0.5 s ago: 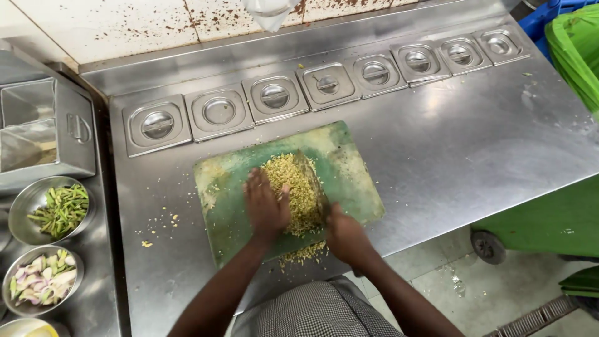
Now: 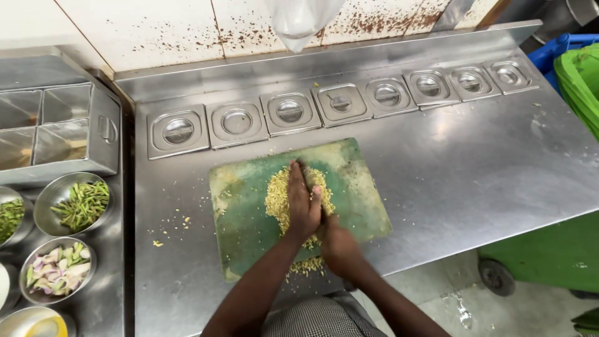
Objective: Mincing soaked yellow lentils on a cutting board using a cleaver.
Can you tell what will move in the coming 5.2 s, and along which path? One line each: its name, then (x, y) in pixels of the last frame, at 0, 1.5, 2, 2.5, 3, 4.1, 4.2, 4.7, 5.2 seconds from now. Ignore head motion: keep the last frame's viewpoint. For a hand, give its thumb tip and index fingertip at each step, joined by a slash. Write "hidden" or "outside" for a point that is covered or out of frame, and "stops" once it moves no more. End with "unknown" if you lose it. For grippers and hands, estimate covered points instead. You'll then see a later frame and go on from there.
steel cleaver: (314, 198) (383, 204) (328, 186) (312, 204) (345, 199) (334, 240) (345, 245) (304, 209) (315, 199)
left hand: (318, 187)/(297, 163) (339, 208)/(340, 193) (306, 190)/(288, 171) (309, 179)/(290, 159) (368, 274)/(369, 223) (240, 171)/(289, 153) (235, 171)/(281, 156) (240, 195)/(288, 182) (254, 221)/(307, 228)
right hand: (322, 228)/(325, 222) (382, 235)/(384, 233) (342, 216)/(345, 183) (326, 228)/(325, 194) (382, 208)/(368, 226) (364, 255)/(351, 258) (377, 261)/(364, 263) (339, 225)/(332, 232) (343, 218)/(338, 223)

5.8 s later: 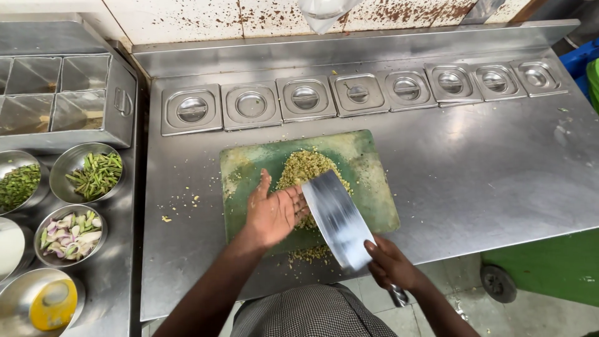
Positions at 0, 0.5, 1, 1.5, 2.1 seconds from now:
steel cleaver: (339, 223) (407, 218) (445, 222) (456, 248) (443, 297)
left hand: (264, 170)/(314, 188) (302, 209)/(294, 176) (282, 263)/(282, 238) (320, 280)/(298, 252) (364, 269)/(356, 243)
right hand: (369, 243)/(355, 239) (420, 246)/(416, 253) (458, 246)/(455, 254) (467, 279)/(462, 286) (454, 336)/(443, 334)

